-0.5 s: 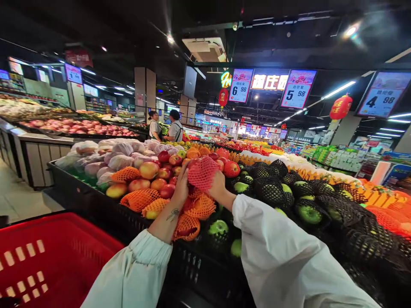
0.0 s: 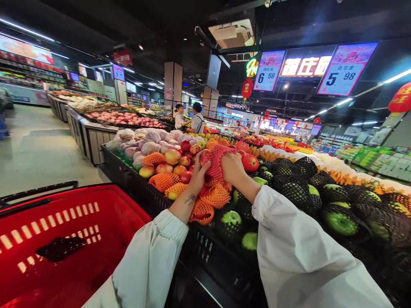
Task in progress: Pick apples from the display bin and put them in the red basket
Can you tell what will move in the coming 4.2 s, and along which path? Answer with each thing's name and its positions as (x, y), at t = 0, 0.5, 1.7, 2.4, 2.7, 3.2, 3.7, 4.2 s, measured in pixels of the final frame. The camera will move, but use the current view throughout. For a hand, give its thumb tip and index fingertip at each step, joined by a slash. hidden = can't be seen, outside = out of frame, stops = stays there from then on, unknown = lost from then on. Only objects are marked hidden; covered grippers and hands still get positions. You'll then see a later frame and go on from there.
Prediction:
red apple in pink foam net: (217, 162) (204, 159) (209, 159) (209, 156) (201, 158) (198, 164) stops
left hand: (210, 161)/(207, 152) (192, 155)/(196, 152) (195, 156)/(198, 160) (214, 166)/(203, 149) (213, 165)/(199, 155) (206, 166)/(193, 163) (201, 166)/(195, 167) (169, 148)/(165, 133)

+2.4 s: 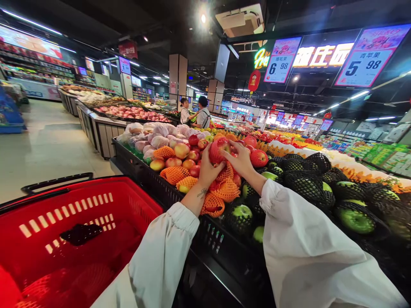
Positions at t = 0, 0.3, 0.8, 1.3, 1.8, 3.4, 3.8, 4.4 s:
red apple in pink foam net: (219, 151) (212, 152) (207, 159) (210, 158) stops
orange foam fruit net: hidden hidden hidden hidden hidden hidden (130, 219) (184, 198)
left hand: (224, 161)/(213, 144) (223, 159)/(208, 150) (215, 161)/(201, 158) (210, 161)/(204, 161) (182, 142)/(177, 127) unknown
right hand: (220, 153)/(225, 141) (216, 160)/(217, 142) (215, 171)/(217, 164) (213, 171)/(215, 165) (214, 170)/(215, 167) (214, 171)/(215, 167) (212, 171)/(210, 160) (196, 214)/(191, 212)

